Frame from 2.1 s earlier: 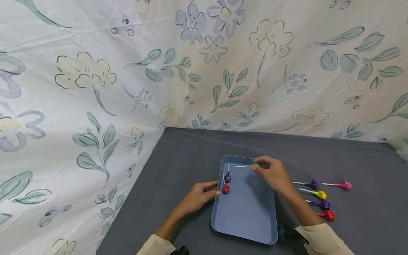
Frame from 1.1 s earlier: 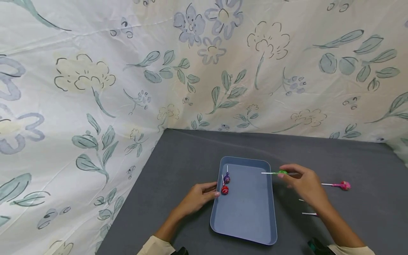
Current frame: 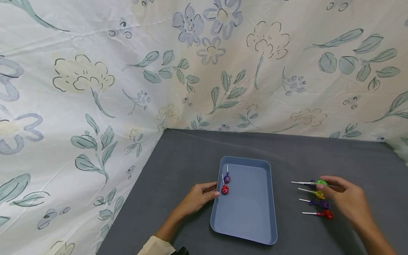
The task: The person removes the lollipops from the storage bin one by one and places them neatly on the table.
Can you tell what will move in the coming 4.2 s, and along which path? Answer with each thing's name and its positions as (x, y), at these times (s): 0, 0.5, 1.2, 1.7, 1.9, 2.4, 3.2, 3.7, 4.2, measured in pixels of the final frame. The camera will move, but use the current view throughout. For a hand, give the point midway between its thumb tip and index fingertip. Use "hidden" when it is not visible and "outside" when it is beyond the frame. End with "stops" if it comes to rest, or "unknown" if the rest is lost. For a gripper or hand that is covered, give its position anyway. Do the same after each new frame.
green lollipop: (319, 183) (333, 188) (350, 193) (349, 195) (349, 195) (345, 200) stops
right hand: (321, 181) (337, 185) (358, 193) (356, 195) (356, 194) (356, 190) (332, 178) (306, 176) (287, 173)

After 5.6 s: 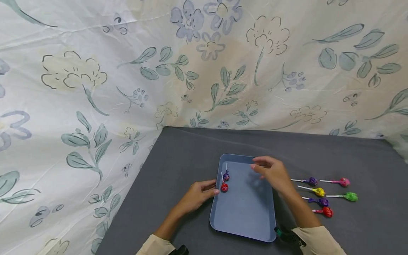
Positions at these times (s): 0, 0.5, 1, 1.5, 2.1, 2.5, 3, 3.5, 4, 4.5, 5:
purple lollipop: (226, 175) (226, 175) (226, 175) (226, 175) (226, 175) (227, 175) (232, 170) (237, 170) (249, 173) (264, 177) (282, 182)
right hand: (254, 163) (242, 165) (232, 169) (227, 174) (225, 176) (225, 180) (232, 175) (239, 170) (249, 170) (264, 174) (284, 177)

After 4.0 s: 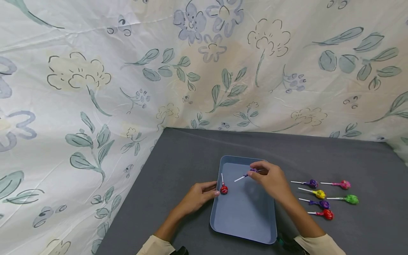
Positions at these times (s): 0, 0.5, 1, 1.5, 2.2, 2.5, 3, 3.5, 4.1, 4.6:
purple lollipop: (250, 174) (265, 179) (286, 183) (301, 189) (325, 197) (333, 201) (348, 208) (356, 215) (353, 215) (347, 224)
right hand: (250, 170) (266, 174) (285, 178) (301, 183) (322, 190) (337, 191) (355, 202) (364, 208) (363, 210) (363, 204)

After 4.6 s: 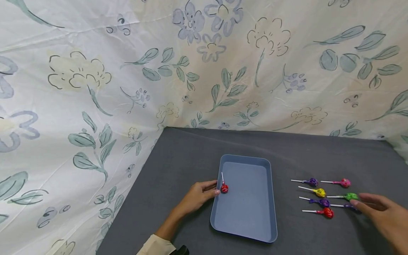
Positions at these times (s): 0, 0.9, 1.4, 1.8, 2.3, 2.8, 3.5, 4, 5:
right hand: (363, 200) (317, 179) (292, 176) (275, 173) (258, 171) (246, 172) (236, 173) (226, 179) (224, 186)

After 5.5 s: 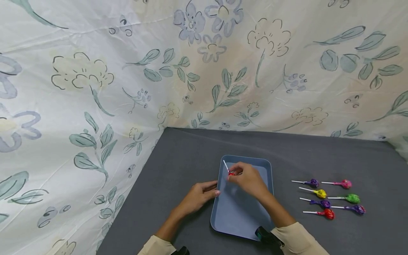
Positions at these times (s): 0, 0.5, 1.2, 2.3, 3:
red lollipop: (230, 172) (239, 174) (256, 180) (288, 192) (309, 202)
right hand: (230, 176) (240, 177) (255, 177) (289, 190) (309, 199)

